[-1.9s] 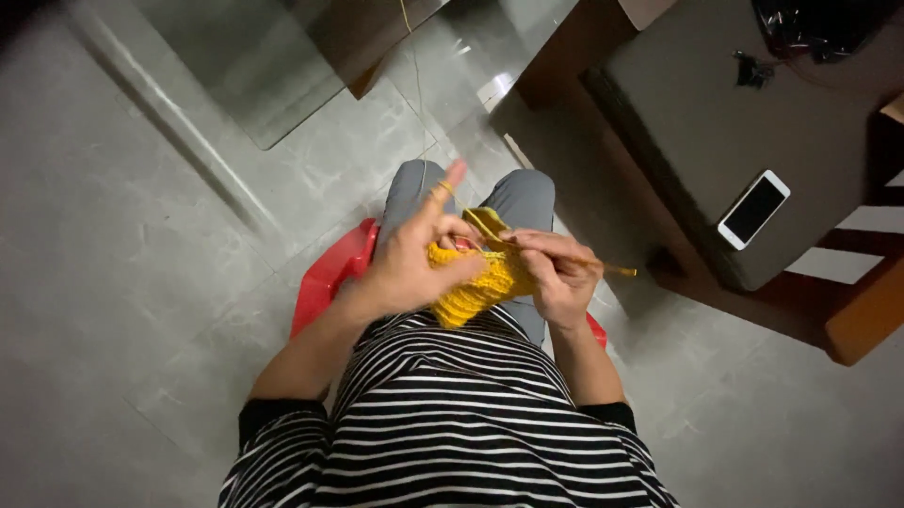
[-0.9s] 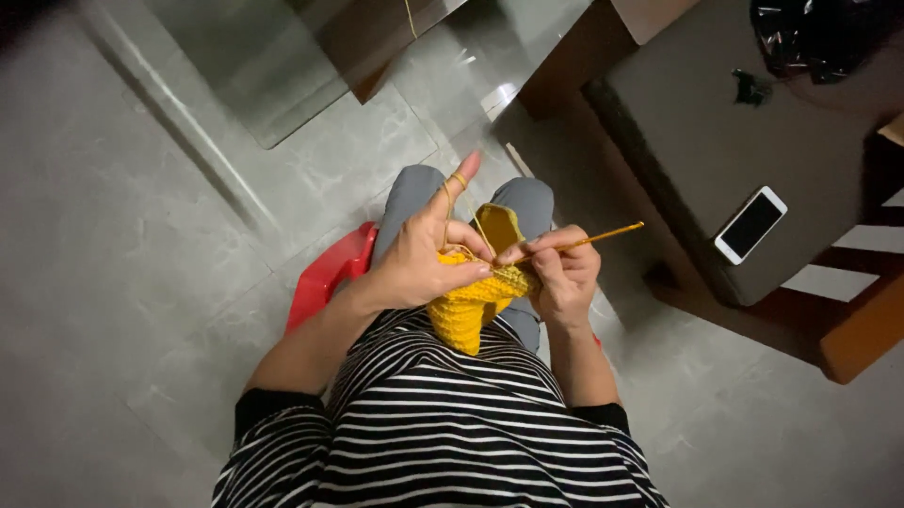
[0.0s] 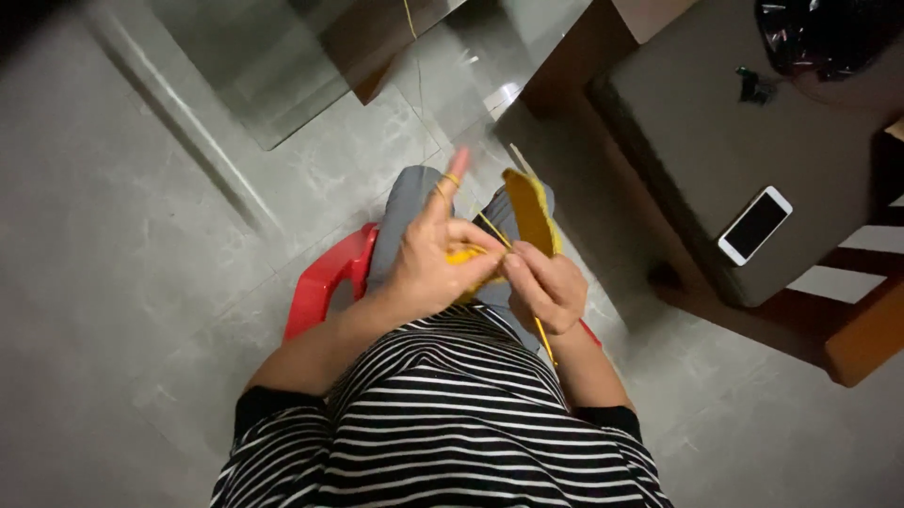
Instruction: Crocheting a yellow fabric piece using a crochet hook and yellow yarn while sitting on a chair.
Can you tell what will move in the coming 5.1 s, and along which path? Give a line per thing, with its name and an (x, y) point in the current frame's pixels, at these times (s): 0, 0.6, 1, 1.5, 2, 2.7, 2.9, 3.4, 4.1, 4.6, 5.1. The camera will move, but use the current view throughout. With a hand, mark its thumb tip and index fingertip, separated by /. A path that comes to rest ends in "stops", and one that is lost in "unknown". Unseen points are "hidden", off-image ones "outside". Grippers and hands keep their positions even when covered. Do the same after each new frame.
yellow crocheted fabric piece: (516, 240) (493, 282) (501, 267) (504, 248) (499, 267) (475, 295) (475, 297) (514, 237) (483, 283) (479, 294) (494, 282)
gold crochet hook: (527, 294) (600, 291) (568, 289) (565, 264) (562, 264) (593, 260) (576, 277) (543, 272) (578, 265) (593, 286) (593, 300)
yellow yarn strand: (448, 182) (474, 190) (481, 194) (483, 183) (472, 178) (477, 200) (484, 200) (484, 197) (467, 174) (502, 209) (478, 180)
left hand: (495, 258)/(459, 152) (508, 275)/(502, 179) (519, 271)/(503, 171) (523, 257)/(494, 157) (514, 260)/(479, 153) (499, 278)/(508, 191) (508, 271)/(510, 185) (512, 250)/(495, 169) (510, 258)/(483, 156) (496, 294)/(527, 207) (511, 283)/(497, 161)
right hand: (506, 254)/(501, 265) (572, 282)/(560, 275) (539, 274)/(540, 265) (545, 263)/(539, 248) (535, 260)/(529, 245) (585, 258)/(566, 258) (538, 265)/(533, 262) (518, 257)/(515, 247) (585, 270)/(563, 255) (608, 296)/(579, 281) (589, 297)/(580, 272)

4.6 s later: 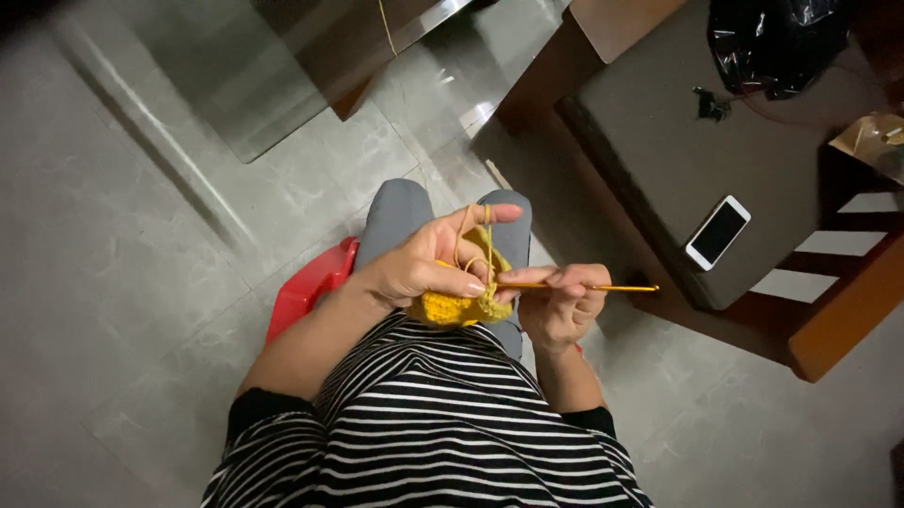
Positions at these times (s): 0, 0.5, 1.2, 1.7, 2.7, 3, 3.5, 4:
yellow crocheted fabric piece: (465, 298) (479, 285) (467, 303) (487, 268) (484, 287) (486, 283) (504, 285) (501, 304)
gold crochet hook: (573, 286) (574, 300) (577, 291) (570, 286) (568, 281) (575, 257) (586, 260) (590, 271)
yellow yarn strand: (484, 214) (461, 187) (491, 213) (452, 198) (478, 212) (450, 191) (460, 174) (461, 195)
left hand: (481, 296)/(509, 212) (495, 285)/(479, 169) (483, 289)/(511, 209) (501, 270)/(469, 169) (510, 284)/(508, 198) (493, 251)/(483, 177) (519, 282)/(470, 134) (492, 265)/(478, 171)
right hand: (588, 295)/(560, 282) (570, 296)/(560, 274) (592, 302)/(562, 289) (573, 290)/(556, 274) (576, 291)/(553, 274) (583, 259)/(563, 250) (590, 259)/(569, 252) (601, 263)/(577, 259)

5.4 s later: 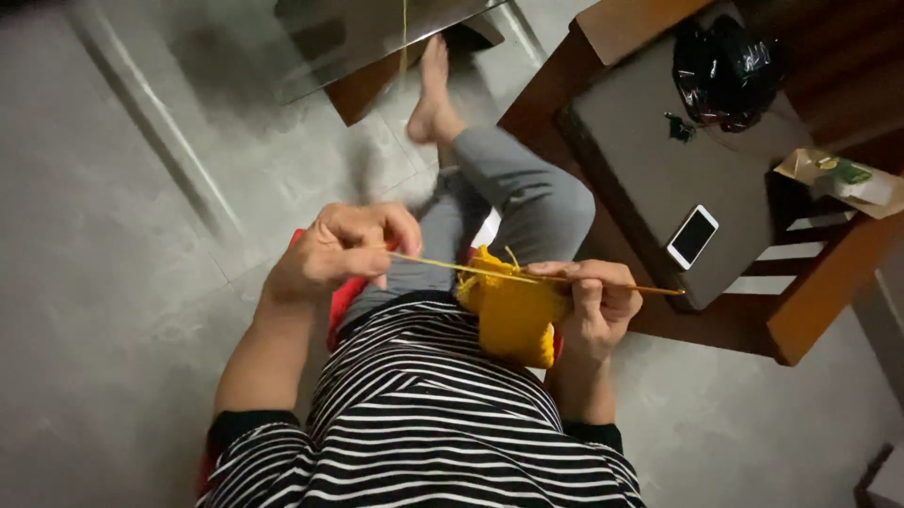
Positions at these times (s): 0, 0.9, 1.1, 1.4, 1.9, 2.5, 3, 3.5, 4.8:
yellow crocheted fabric piece: (511, 310) (522, 286) (523, 267) (515, 270) (510, 281) (528, 265) (521, 279) stops
gold crochet hook: (600, 284) (597, 281) (581, 274) (594, 254) (582, 245) (580, 259) (580, 262) (603, 274) (606, 268)
yellow yarn strand: (403, 255) (503, 177) (494, 179) (489, 177) (497, 183) (497, 195) (511, 190) (499, 189) (499, 199)
left hand: (390, 271)/(376, 289) (532, 267)/(506, 154) (533, 263)/(498, 153) (523, 254)/(502, 160) (528, 254)/(519, 171) (523, 233)/(523, 203) (541, 246)/(530, 178) (531, 241)/(525, 186) (533, 240)/(526, 183)
right hand: (593, 278)/(571, 274) (580, 273)/(571, 261) (566, 265)/(565, 251) (599, 252)/(575, 247) (607, 248)/(583, 239) (568, 258)/(560, 253) (574, 268)/(557, 249) (610, 283)/(588, 265) (613, 270)/(594, 258)

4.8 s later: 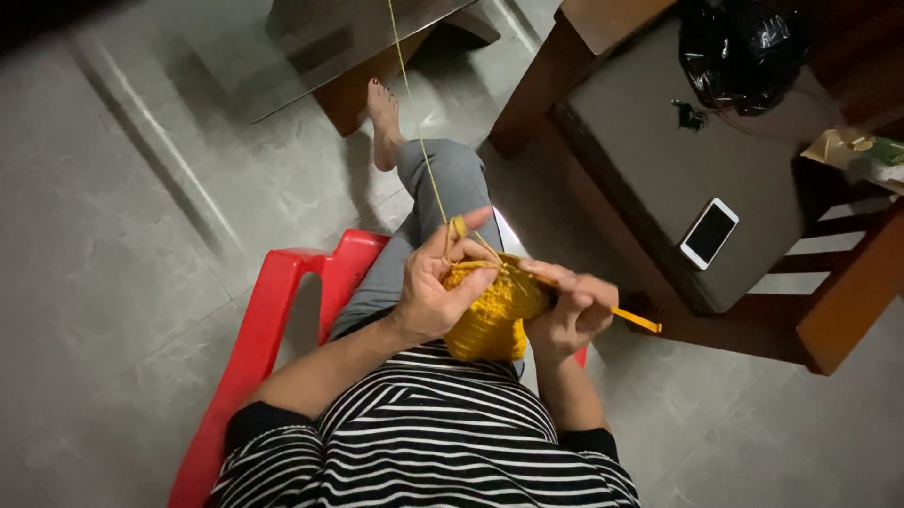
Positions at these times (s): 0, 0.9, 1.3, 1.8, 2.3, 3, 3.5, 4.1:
gold crochet hook: (582, 298) (568, 303) (580, 288) (526, 304) (553, 275) (576, 276) (562, 276) (589, 277)
yellow yarn strand: (458, 227) (467, 225) (472, 235) (475, 256) (468, 233) (466, 242) (473, 245) (429, 204)
left hand: (497, 270)/(486, 207) (502, 270)/(497, 215) (495, 272)/(503, 226) (503, 281)/(514, 247) (507, 277)/(503, 218) (491, 277)/(498, 243) (506, 278)/(507, 244) (428, 275)/(458, 185)
right hand: (589, 300)/(569, 286) (561, 308)/(539, 290) (591, 292)/(566, 279) (504, 278)/(500, 277) (558, 277)/(537, 266) (598, 276)/(566, 270) (559, 273)/(536, 267) (603, 272)/(577, 270)

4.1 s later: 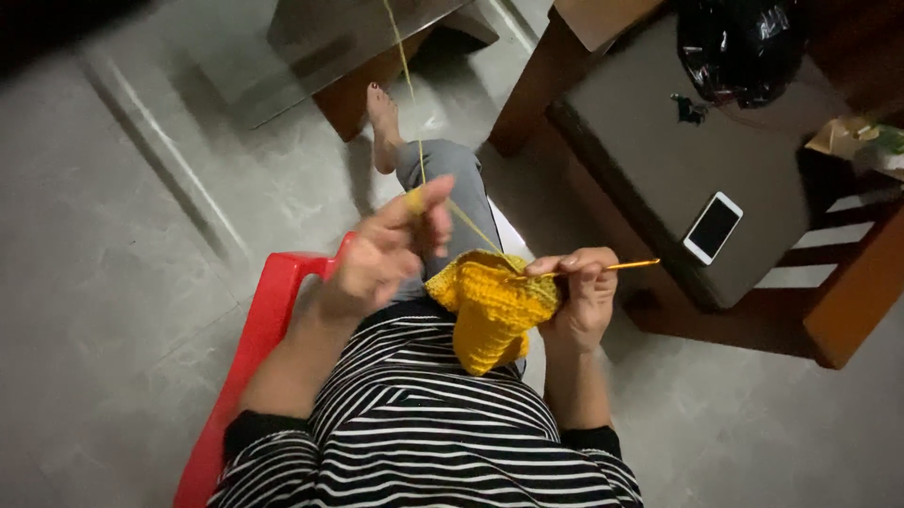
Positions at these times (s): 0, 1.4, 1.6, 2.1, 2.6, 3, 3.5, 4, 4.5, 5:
gold crochet hook: (582, 271) (580, 275) (584, 274) (573, 271) (558, 273) (552, 284) (552, 249) (547, 250) (547, 250) (572, 284)
yellow yarn strand: (417, 202) (461, 216) (467, 221) (475, 241) (470, 222) (474, 243) (463, 243) stops
left hand: (416, 271)/(446, 183) (500, 278)/(486, 199) (498, 290)/(498, 212) (490, 299)/(507, 242) (509, 287)/(496, 208) (502, 283)/(508, 232) (485, 279)/(496, 239) (484, 285)/(496, 240) (483, 288)/(497, 241) (483, 293)/(493, 243)
right hand: (596, 266)/(571, 265) (587, 279)/(560, 264) (597, 280)/(565, 267) (598, 266)/(566, 266) (564, 274)/(540, 263) (550, 272)/(535, 265) (576, 240)/(551, 242) (572, 237)/(549, 242) (571, 237)/(547, 242) (577, 286)/(549, 278)

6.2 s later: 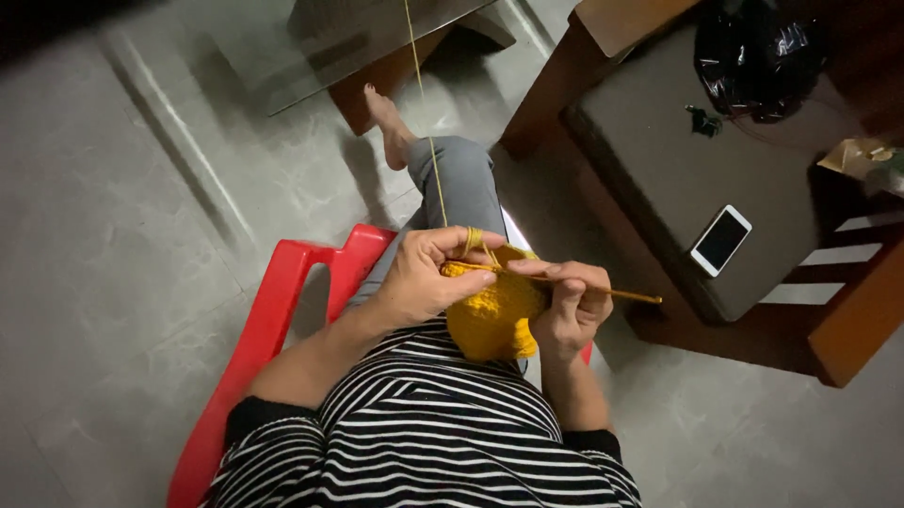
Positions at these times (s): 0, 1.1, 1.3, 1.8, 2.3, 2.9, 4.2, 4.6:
gold crochet hook: (579, 285) (530, 303) (523, 294) (560, 293) (574, 273) (566, 290) (579, 271) (595, 284)
yellow yarn strand: (473, 237) (469, 232) (463, 224) (469, 225) (471, 233) (486, 208) (477, 199) (481, 207)
left hand: (494, 275)/(503, 234) (501, 274)/(503, 221) (503, 271)/(493, 211) (501, 267)/(499, 219) (500, 274)/(500, 247) (528, 279)/(510, 186) (512, 304)/(496, 176) (510, 296)/(508, 188)
right hand: (583, 286)/(555, 276) (500, 295)/(509, 280) (500, 288)/(504, 278) (554, 299)/(536, 275) (589, 274)/(556, 272) (557, 296)/(555, 273) (595, 271)/(566, 265) (610, 285)/(579, 283)

